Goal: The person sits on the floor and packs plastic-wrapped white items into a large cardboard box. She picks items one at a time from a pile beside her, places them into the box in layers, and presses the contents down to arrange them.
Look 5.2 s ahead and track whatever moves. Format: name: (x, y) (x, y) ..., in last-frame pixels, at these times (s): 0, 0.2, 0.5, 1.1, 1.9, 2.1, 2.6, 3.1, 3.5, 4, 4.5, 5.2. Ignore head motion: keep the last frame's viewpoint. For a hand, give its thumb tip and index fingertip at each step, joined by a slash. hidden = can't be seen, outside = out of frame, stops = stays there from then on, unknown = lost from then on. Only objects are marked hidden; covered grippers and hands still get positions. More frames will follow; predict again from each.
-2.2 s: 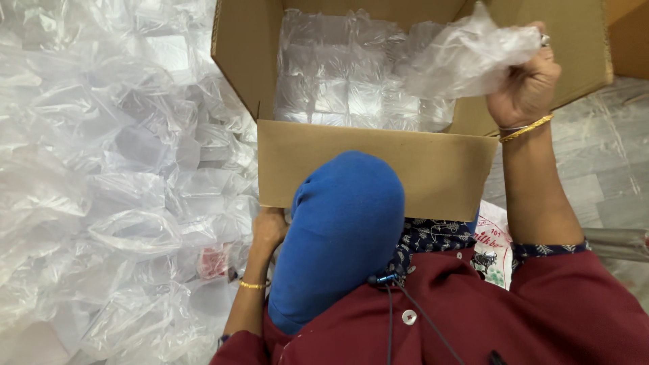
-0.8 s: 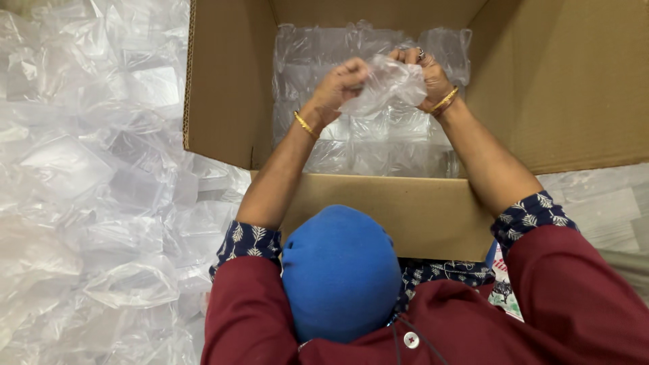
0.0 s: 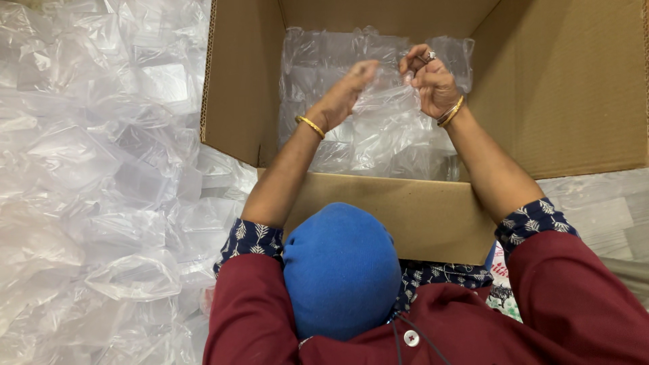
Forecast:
clear plastic bag: (387, 101) (385, 106) (365, 119) (366, 128) (367, 120) (364, 119) (395, 135) (389, 80) (403, 78) (412, 84) hidden hidden
left hand: (369, 69)/(379, 70) (376, 85)/(378, 85) (365, 67)/(366, 70) (339, 92)/(334, 86) (346, 82)/(346, 77) (339, 80)/(328, 67) (384, 111)/(377, 123) (377, 83)/(379, 77) (369, 74)/(367, 53) (367, 76)/(366, 55) (235, 183)/(215, 190) (231, 170)/(229, 147)
right hand: (412, 80)/(410, 51) (412, 81)/(408, 52) (394, 84)/(385, 78) (381, 90)/(386, 91) (382, 88)/(378, 84) (379, 90)/(371, 86) (386, 73)/(383, 71) (386, 119)/(382, 64) (399, 113)/(375, 64) (402, 118)/(385, 65) (388, 140)/(401, 106) (406, 133)/(403, 102)

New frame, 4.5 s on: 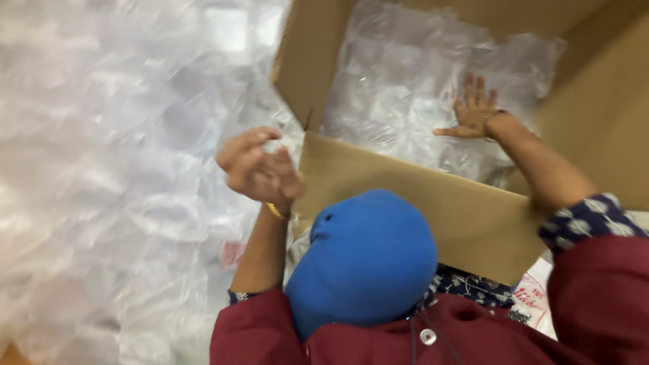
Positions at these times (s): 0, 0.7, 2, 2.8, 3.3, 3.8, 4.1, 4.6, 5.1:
plastic-wrapped white container: hidden (248, 96) (476, 45) (494, 40) (501, 37) (499, 40) (497, 45) (485, 61) (485, 61)
left hand: (279, 149)/(259, 152) (266, 132)/(269, 109) (392, 107)/(383, 59) (398, 123)/(390, 93) (403, 127)/(395, 99) (405, 126)/(397, 97) (403, 124)/(395, 97) (403, 119)/(397, 97) (332, 142)/(327, 136)
right hand: (432, 136)/(454, 103) (453, 132)/(459, 98) (460, 92)/(475, 1) (460, 66)/(507, 6) (469, 49)/(546, 17) (468, 54)/(536, 18) (455, 63)/(504, 18) (454, 83)/(470, 35) (449, 106)/(469, 55)

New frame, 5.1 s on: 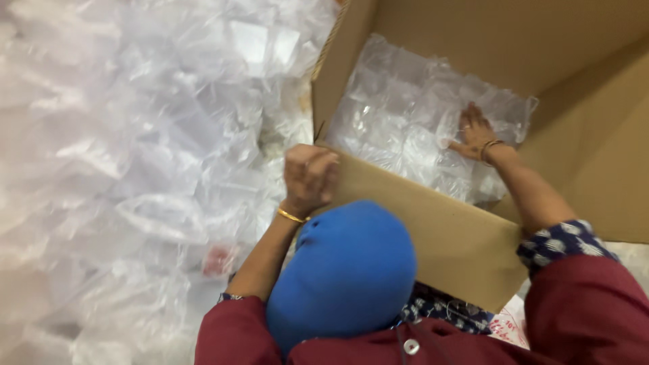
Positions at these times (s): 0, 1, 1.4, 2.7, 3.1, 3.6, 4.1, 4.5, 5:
plastic-wrapped white container: hidden (238, 147) (267, 131) (371, 147) (400, 92) (363, 119) (364, 106) stops
plastic-wrapped white container: hidden hidden hidden hidden hidden hidden (276, 159) (315, 144) (415, 57)
left hand: (333, 160)/(330, 153) (257, 171)/(251, 155) (279, 151)/(233, 113) (362, 177)/(346, 126) (307, 185)/(298, 155) (300, 194)/(302, 159) (289, 182)/(289, 139) (326, 167)/(309, 136) (300, 216)/(302, 194)
right hand: (437, 144)/(457, 102) (463, 160)/(467, 138) (419, 150)/(433, 83) (400, 174)/(409, 114) (413, 83)/(428, 70) (344, 141)/(349, 105) (343, 133)/(346, 99) (337, 180)/(334, 100) (431, 40)/(467, 32)

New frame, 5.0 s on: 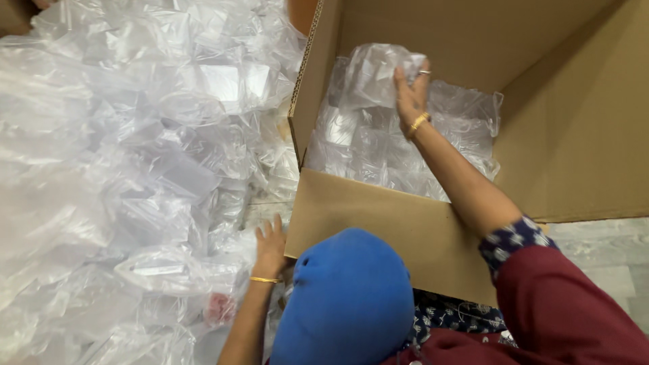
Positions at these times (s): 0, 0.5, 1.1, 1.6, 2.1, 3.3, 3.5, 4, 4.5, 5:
plastic-wrapped white container: (380, 76) (351, 103) (346, 98) stops
plastic-wrapped white container: hidden hidden (324, 179) (377, 61) (352, 71) (351, 65) stops
plastic-wrapped white container: hidden hidden hidden hidden hidden hidden hidden (181, 187) (334, 150) (352, 168)
left hand: (295, 243)/(294, 220) (300, 232)/(295, 216) (338, 202)/(332, 185) (368, 181)/(361, 160) (368, 180)/(360, 167) (305, 158)/(293, 126) (285, 187)/(275, 166) (199, 184)/(132, 187) (282, 192)/(242, 182) (273, 240)/(269, 221)
right hand: (391, 60)/(423, 48) (329, 114)/(335, 82) (339, 209)/(334, 143) (376, 36)/(411, 16) (321, 88)/(332, 53) (368, 155)/(369, 127) (368, 151)/(370, 123) (331, 171)/(322, 138) (360, 153)/(365, 111) (353, 175)/(361, 145)

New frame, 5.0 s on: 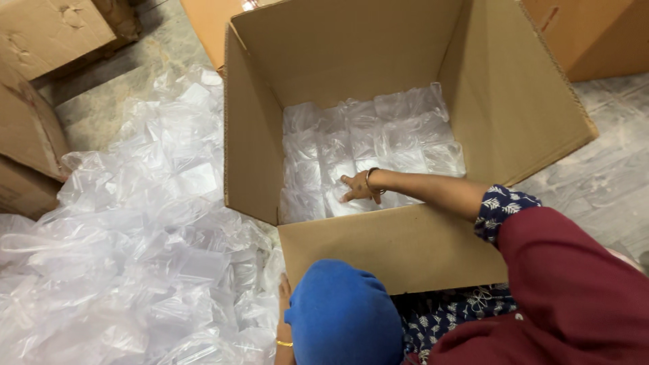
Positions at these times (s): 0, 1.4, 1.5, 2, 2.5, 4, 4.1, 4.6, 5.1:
plastic-wrapped white container: hidden (279, 225) (306, 176) (338, 172) stops
plastic-wrapped white container: hidden hidden hidden hidden (268, 291) (384, 192) (382, 192) stops
plastic-wrapped white container: hidden hidden hidden hidden hidden hidden (272, 299) (244, 281) (300, 189)
left hand: (303, 289)/(293, 273) (287, 245)/(239, 227) (261, 247)/(216, 243) (292, 323)/(263, 296) (289, 310)/(282, 284) (299, 300)/(282, 278) (300, 298)/(286, 278) (268, 272)/(216, 273) (326, 223)/(274, 220)
right hand: (345, 204)/(344, 174) (302, 235)/(280, 193) (316, 175)/(312, 146) (325, 176)/(332, 147) (335, 179)/(332, 149) (383, 199)/(385, 177) (382, 198)/(383, 175) (359, 192)/(354, 173) (324, 208)/(316, 163)

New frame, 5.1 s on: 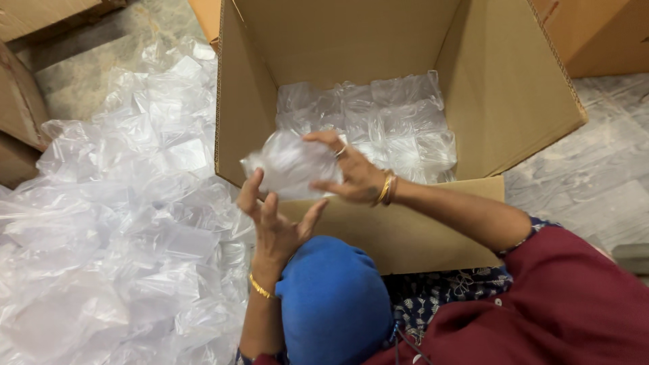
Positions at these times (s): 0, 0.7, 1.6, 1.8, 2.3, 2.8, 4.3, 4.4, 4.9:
plastic-wrapped white container: (292, 165) (372, 135) (369, 145) stops
plastic-wrapped white container: hidden hidden (273, 158) (347, 72) (367, 112) (363, 114) stops
plastic-wrapped white container: hidden hidden hidden hidden hidden hidden (348, 67) (379, 65) (399, 99)
left hand: (318, 201)/(265, 191) (285, 324)/(262, 286) (321, 182)/(316, 167) (344, 189)/(329, 160) (337, 194)/(325, 178) (259, 277)/(236, 255) (330, 185)/(308, 158) (331, 187)/(313, 163) (331, 188)/(317, 172)
right hand: (316, 187)/(310, 140) (360, 149)/(362, 119) (319, 182)/(302, 139) (365, 88)/(369, 61) (344, 122)/(357, 91) (346, 144)/(346, 117) (347, 74)/(354, 47) (370, 58)/(379, 33) (397, 76)/(399, 82)

